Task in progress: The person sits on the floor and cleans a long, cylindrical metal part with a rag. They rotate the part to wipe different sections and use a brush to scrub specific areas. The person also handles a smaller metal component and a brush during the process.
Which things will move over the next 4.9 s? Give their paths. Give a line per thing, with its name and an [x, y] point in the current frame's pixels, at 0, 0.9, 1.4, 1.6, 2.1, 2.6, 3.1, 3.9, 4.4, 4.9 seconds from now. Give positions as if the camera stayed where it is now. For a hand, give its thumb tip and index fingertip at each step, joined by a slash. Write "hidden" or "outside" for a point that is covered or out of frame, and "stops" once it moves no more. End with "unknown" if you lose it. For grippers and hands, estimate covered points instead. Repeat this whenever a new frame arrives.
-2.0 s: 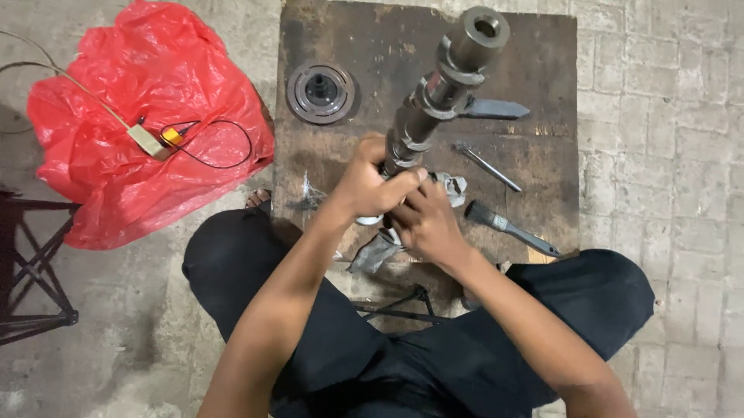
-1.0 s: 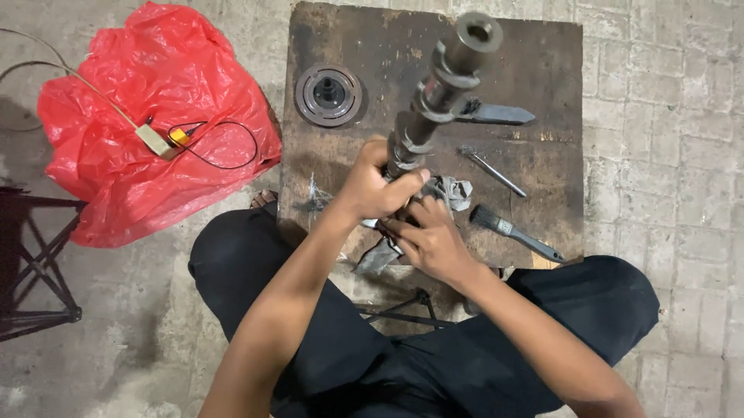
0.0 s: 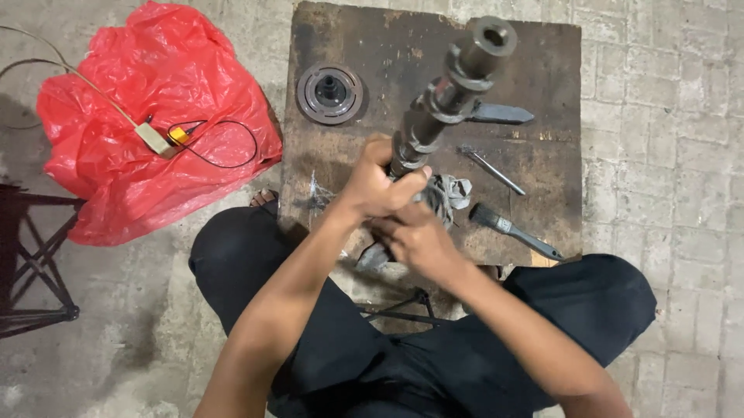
dark piece of sandpaper: [389, 225] [398, 217] [396, 222] [393, 218] [401, 213] stops
right hand: [377, 231]/[371, 223] [395, 219]/[389, 211] [391, 215]/[391, 209] [385, 225]/[383, 221] [399, 217]/[400, 204] [392, 222]/[391, 215] [401, 219]/[392, 216] [401, 222]/[394, 217] [399, 222]/[392, 220] [409, 216]/[395, 216]

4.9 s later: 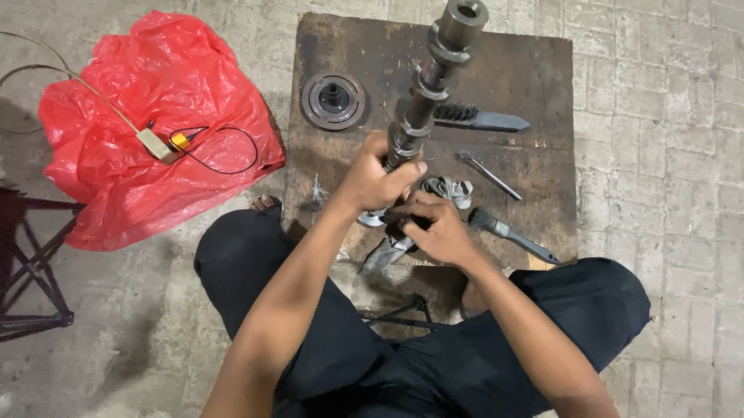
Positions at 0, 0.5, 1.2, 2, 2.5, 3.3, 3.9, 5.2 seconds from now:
long metal camshaft: [407, 137] [418, 142] [418, 141] [410, 168] [412, 163] [422, 154] [406, 149] [378, 130]
dark piece of sandpaper: [396, 217] [398, 222] [415, 205] [420, 216] [398, 237] [394, 240] [401, 233] [399, 228]
left hand: [420, 162]/[403, 186] [428, 166]/[417, 164] [436, 173]/[438, 167] [430, 188]/[428, 201] [428, 186]/[425, 193] [429, 180]/[418, 191] [427, 164]/[417, 182] [402, 135]/[388, 173]
right hand: [405, 221]/[391, 221] [404, 226]/[393, 224] [419, 200]/[414, 196] [410, 199]/[413, 205] [392, 243]/[392, 241] [386, 249]/[390, 241] [396, 228]/[398, 221] [394, 230]/[396, 227]

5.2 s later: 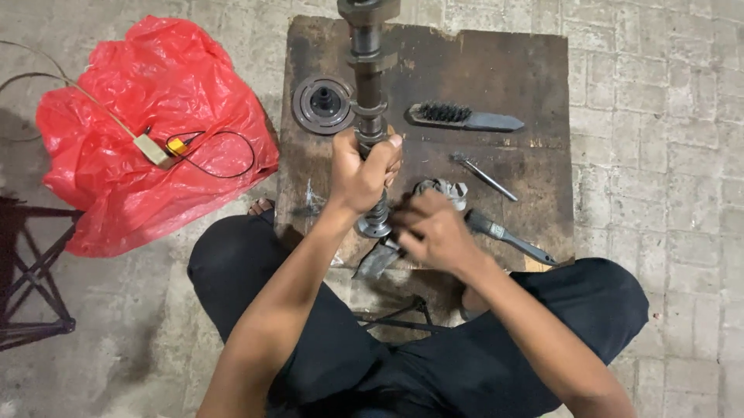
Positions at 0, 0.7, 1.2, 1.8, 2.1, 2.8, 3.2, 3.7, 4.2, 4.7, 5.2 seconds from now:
long metal camshaft: [371, 128] [370, 126] [364, 124] [367, 128] [373, 132] [385, 143] [386, 144] [385, 143] [395, 144] [363, 132] [349, 125]
dark piece of sandpaper: [398, 225] [399, 219] [391, 233] [385, 235] [408, 210] [417, 227] [413, 226] [411, 226] [415, 219] [403, 224] [397, 222]
left hand: [395, 132]/[383, 171] [398, 137]/[386, 173] [392, 129]/[385, 163] [395, 135]/[391, 168] [401, 149]/[396, 172] [412, 146]/[405, 165] [416, 147]/[406, 169] [414, 144]/[403, 170] [419, 147]/[409, 170] [392, 126]/[393, 148] [373, 115]/[380, 143]
right hand: [392, 228]/[394, 224] [398, 224]/[399, 213] [394, 235]/[401, 233] [389, 240]/[385, 239] [414, 204]/[408, 195] [411, 225]/[409, 221] [405, 220]/[404, 211] [402, 226]/[405, 198] [406, 204]/[407, 194] [405, 229]/[400, 205] [397, 232]/[401, 203]

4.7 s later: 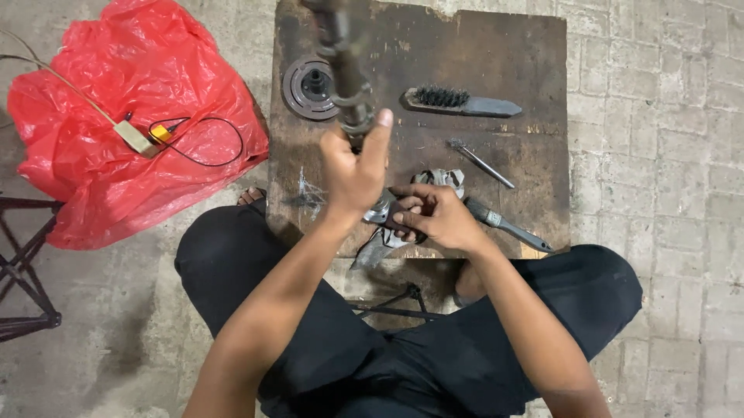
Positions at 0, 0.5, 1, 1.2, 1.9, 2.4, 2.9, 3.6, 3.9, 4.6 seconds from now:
long metal camshaft: [356, 118] [341, 111] [342, 111] [341, 112] [348, 116] [354, 122] [366, 127] [395, 134] [407, 139] [434, 176]
dark piece of sandpaper: [396, 214] [391, 211] [396, 208] [393, 210] [394, 213] [397, 204] [399, 207] [401, 210] [403, 212] [396, 243]
left hand: [387, 112]/[388, 137] [367, 100]/[374, 131] [368, 101]/[377, 132] [370, 104]/[378, 137] [375, 107]/[382, 138] [384, 116]/[387, 156] [398, 125]/[396, 165] [423, 146]/[405, 174] [433, 158]/[421, 172] [444, 201]/[441, 201]
right hand: [399, 218]/[394, 194] [391, 222]/[395, 192] [396, 204]/[396, 192] [390, 213]/[394, 189] [394, 210]/[391, 198] [393, 201]/[396, 188] [396, 192]/[394, 188] [396, 203]/[397, 199] [390, 198]/[395, 193] [399, 238]/[394, 209]

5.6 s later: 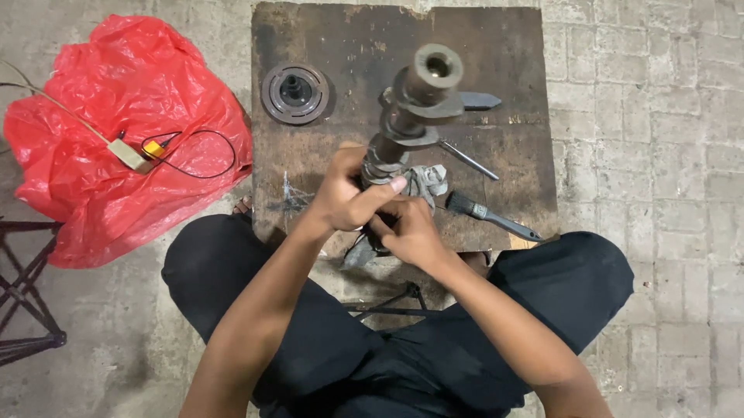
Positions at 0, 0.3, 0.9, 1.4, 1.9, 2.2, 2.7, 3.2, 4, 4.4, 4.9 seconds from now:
long metal camshaft: [387, 157] [376, 147] [327, 142] [316, 141] [323, 151] [345, 152] [351, 149] [358, 141] [265, 129] [284, 139] [285, 139]
dark piece of sandpaper: [379, 232] [369, 235] [381, 208] [383, 203] [380, 208] [379, 217] [381, 215] [376, 220] [399, 202] [404, 209] [407, 210]
left hand: [399, 180]/[391, 189] [393, 169]/[376, 186] [363, 162]/[371, 169] [363, 148]/[334, 143] [363, 165]/[353, 182] [377, 161]/[364, 169] [390, 160]/[372, 159] [389, 151]/[377, 149] [234, 85]/[256, 114] [241, 81]/[261, 108] [234, 82]/[263, 112]
right hand: [374, 217]/[376, 230] [372, 235]/[378, 239] [388, 218]/[386, 206] [388, 213]/[387, 205] [383, 210]/[379, 206] [374, 225]/[378, 218] [373, 229]/[373, 214] [367, 232]/[366, 226] [404, 185]/[395, 188] [410, 192]/[398, 193] [411, 192]/[400, 193]

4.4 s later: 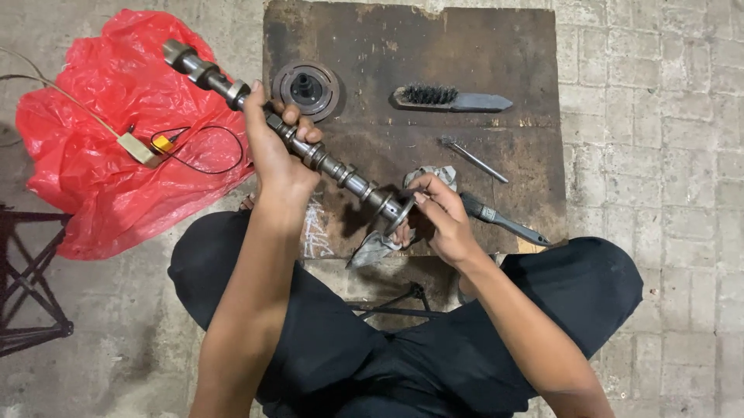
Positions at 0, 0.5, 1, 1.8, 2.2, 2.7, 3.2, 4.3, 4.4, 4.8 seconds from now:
long metal camshaft: [293, 139] [294, 139] [300, 148] [336, 133] [371, 168] [375, 173] [383, 176] [376, 175] stops
dark piece of sandpaper: [412, 211] [415, 213] [417, 188] [401, 223] [417, 189] [406, 197] [419, 170] [434, 169] [432, 166] [408, 170]
left hand: [252, 82]/[271, 108] [246, 83]/[273, 112] [295, 114]/[309, 136] [355, 148]/[339, 90] [376, 169]/[396, 131] [402, 157]/[408, 149] [394, 179]/[408, 177] [367, 183]/[373, 165] stops
right hand: [418, 194]/[406, 195] [419, 194]/[407, 195] [428, 173]/[421, 169] [399, 213]/[391, 219] [440, 175]/[437, 164] [399, 224]/[405, 192] [425, 177]/[426, 151] [433, 185]/[437, 156] [429, 179]/[434, 151] [397, 177]/[401, 169]

